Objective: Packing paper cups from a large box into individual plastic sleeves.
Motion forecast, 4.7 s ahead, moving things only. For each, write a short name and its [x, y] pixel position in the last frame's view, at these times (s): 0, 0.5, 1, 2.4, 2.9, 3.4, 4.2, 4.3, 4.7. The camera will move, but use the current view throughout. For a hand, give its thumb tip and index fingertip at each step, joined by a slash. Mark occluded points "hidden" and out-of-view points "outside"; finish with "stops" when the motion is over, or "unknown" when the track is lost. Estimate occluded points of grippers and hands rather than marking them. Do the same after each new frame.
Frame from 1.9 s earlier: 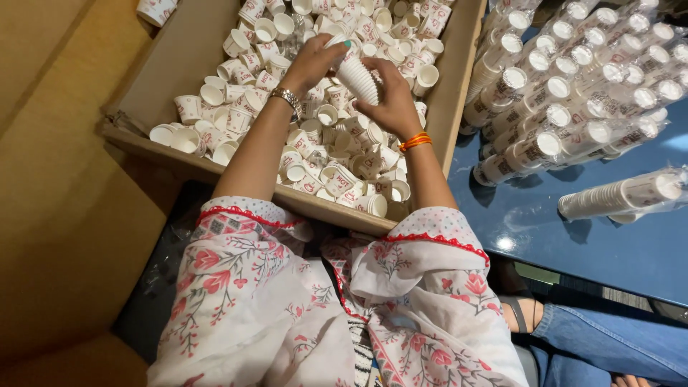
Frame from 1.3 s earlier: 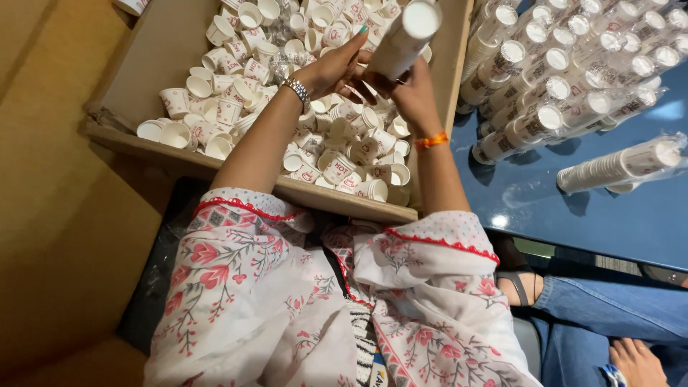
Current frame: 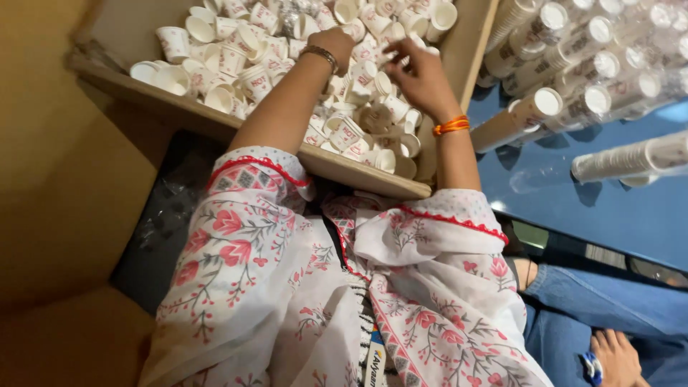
stack of white paper cups: [516, 120] [516, 120] [516, 120] [516, 120] [516, 120] [516, 120] [535, 101] [519, 63] [377, 93]
clear printed plastic sleeve: hidden hidden hidden [370, 17] [436, 146] [595, 103] [568, 101] [548, 61] [376, 90]
left hand: [334, 69]/[337, 54] [289, 40]/[279, 20] [292, 11]/[281, 8] outside [469, 47]/[469, 37] [520, 62]/[514, 63] [506, 75]/[496, 82] [488, 34]/[485, 43] outside
right hand: [396, 82]/[394, 68] [378, 94]/[377, 84] [381, 91]/[381, 82] [404, 92]/[407, 66] [481, 85]/[484, 82] [534, 103]/[543, 97] [507, 112]/[495, 112] [504, 78]/[489, 81] [411, 7]/outside

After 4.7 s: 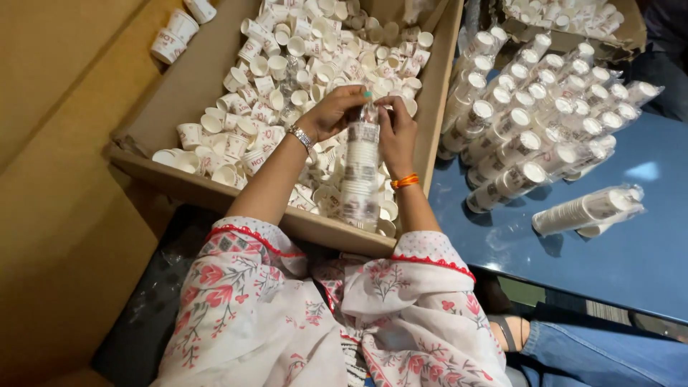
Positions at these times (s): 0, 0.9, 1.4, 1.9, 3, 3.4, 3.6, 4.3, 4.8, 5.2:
stack of white paper cups: [362, 170] [375, 166] [439, 186] [482, 179] [470, 188] stops
clear printed plastic sleeve: [362, 167] [376, 164] [442, 186] [483, 179] [470, 188] stops
stack of white paper cups: hidden hidden hidden hidden [375, 154] [382, 149] [380, 145] [388, 141] [377, 150] [358, 154]
left hand: [372, 94]/[367, 100] [381, 112]/[379, 100] [400, 140]/[403, 135] [341, 163]/[355, 149] [334, 173]/[333, 168] [358, 136]/[360, 128] [365, 137]/[386, 116] [350, 133]/[359, 121] [351, 119]/[349, 116] [349, 115]/[331, 125]
right hand: [385, 106]/[384, 101] [391, 118]/[390, 110] [424, 181]/[449, 170] [452, 201]/[471, 205] [364, 166]/[374, 146] [367, 156]/[382, 144] [369, 155]/[386, 138] [373, 147]/[389, 131] [362, 156]/[378, 138] [347, 170]/[363, 118]

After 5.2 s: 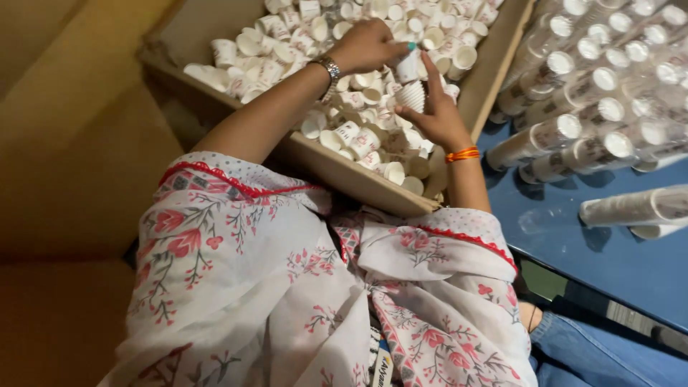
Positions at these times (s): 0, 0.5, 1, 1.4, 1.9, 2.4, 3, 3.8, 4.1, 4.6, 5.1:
stack of white paper cups: [411, 97] [400, 102] [413, 105] [408, 111] [407, 97] [416, 86] [430, 96] [399, 98] [408, 85] [425, 75] [434, 78]
left hand: [409, 49]/[386, 60] [398, 85]/[390, 100] [351, 121]/[354, 103] [362, 120]/[362, 111] [390, 81]/[406, 65] [392, 79]/[410, 47] [351, 90]/[360, 66] [403, 67]/[407, 26] [415, 69]/[404, 28] [391, 57]/[392, 30] [371, 105]/[379, 92]
right hand: [395, 113]/[425, 54] [390, 123]/[406, 67] [401, 121]/[417, 84] [397, 132]/[418, 96] [401, 117]/[420, 93] [427, 105]/[431, 71] [406, 122]/[431, 89] [391, 130]/[407, 108] [396, 116]/[415, 104] [409, 107]/[429, 90] [413, 115]/[439, 76]

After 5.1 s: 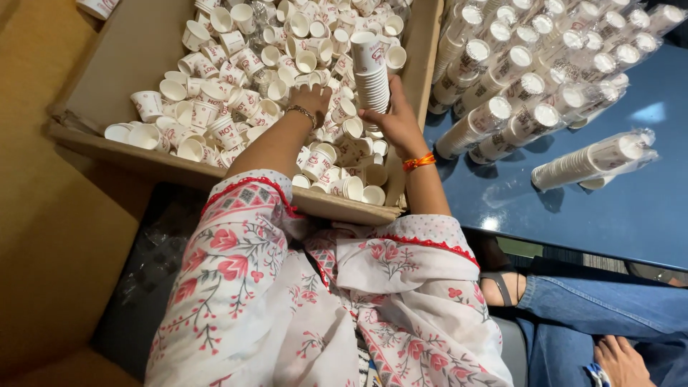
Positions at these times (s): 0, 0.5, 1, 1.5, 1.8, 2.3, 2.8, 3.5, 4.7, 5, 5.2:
stack of white paper cups: [370, 75] [363, 76] [366, 104] [495, 163] [489, 164] [492, 172] stops
clear printed plastic sleeve: hidden hidden hidden hidden hidden hidden hidden hidden [364, 66] [360, 84] [366, 95]
left hand: [320, 112]/[325, 98] [333, 80]/[325, 59] [355, 84]/[389, 73] [330, 111]/[342, 76] [346, 153]/[352, 122] [337, 142]/[335, 122] [283, 97]/[277, 92] [288, 83]/[281, 75] outside/[276, 16] [309, 23]/[313, 24] [396, 72]/[405, 73]
right hand: [359, 115]/[374, 73] [356, 113]/[374, 83] [360, 126]/[372, 104] [444, 167]/[471, 151] [445, 176]/[487, 165] [378, 127]/[385, 116] [364, 148]/[366, 135] [363, 147]/[365, 137] [441, 99]/[431, 106] [440, 115]/[435, 99] [462, 139]/[460, 118]

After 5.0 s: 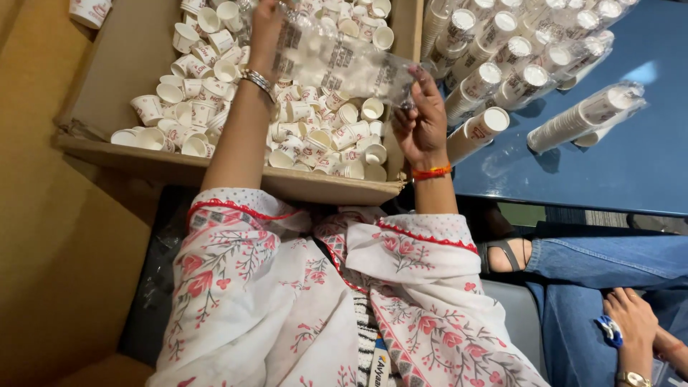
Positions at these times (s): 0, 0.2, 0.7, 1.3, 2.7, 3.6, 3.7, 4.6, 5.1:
stack of white paper cups: [476, 133] [476, 133] [476, 133] [476, 133] [351, 47] [332, 61] [334, 61] [328, 81] [325, 90]
clear printed plastic sleeve: [339, 62] [344, 72] [447, 183] [514, 58] [381, 55] [355, 83] [356, 83] [342, 95] [341, 97]
left hand: [283, 3]/[287, 4] [375, 46]/[384, 47] [470, 85]/[484, 106] [460, 96]/[457, 114] [327, 28]/[337, 28] [324, 20]/[327, 30] [323, 21]/[325, 31] [330, 23]/[320, 33] [338, 48]/[335, 36]
right hand: [420, 86]/[414, 70] [442, 109]/[439, 87] [497, 114]/[508, 95] [498, 116]/[509, 103] [336, 25]/[331, 1] [342, 44]/[350, 39] [343, 45]/[350, 38] [352, 34]/[356, 40] [345, 33]/[354, 40]

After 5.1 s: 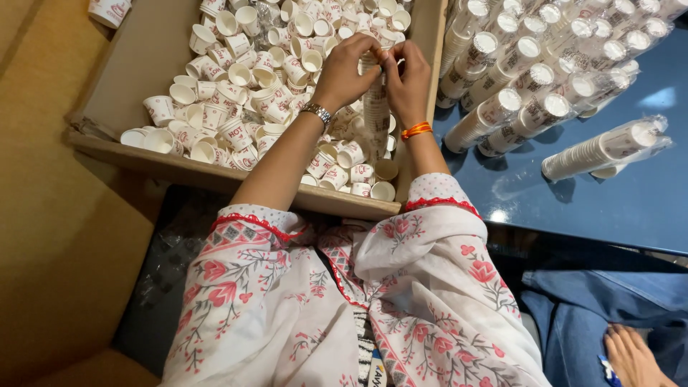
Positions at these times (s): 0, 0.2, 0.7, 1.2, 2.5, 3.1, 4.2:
stack of white paper cups: [375, 111] [376, 113] [374, 116] [374, 117] [360, 112] [512, 124] [508, 92]
clear printed plastic sleeve: [375, 113] [375, 115] [374, 118] [373, 117] [358, 115] [512, 124] [508, 92]
left hand: [378, 65]/[375, 53] [375, 65]/[363, 62] [377, 58]/[361, 57] [380, 65]/[375, 73] [371, 38]/[378, 63] [387, 60]/[387, 67] [356, 76]/[360, 70]
right hand: [386, 51]/[394, 58] [380, 51]/[387, 58] [385, 53]/[388, 57] [393, 49]/[395, 57] [370, 105]/[372, 66] [467, 139]/[506, 133] [469, 111]/[482, 117]

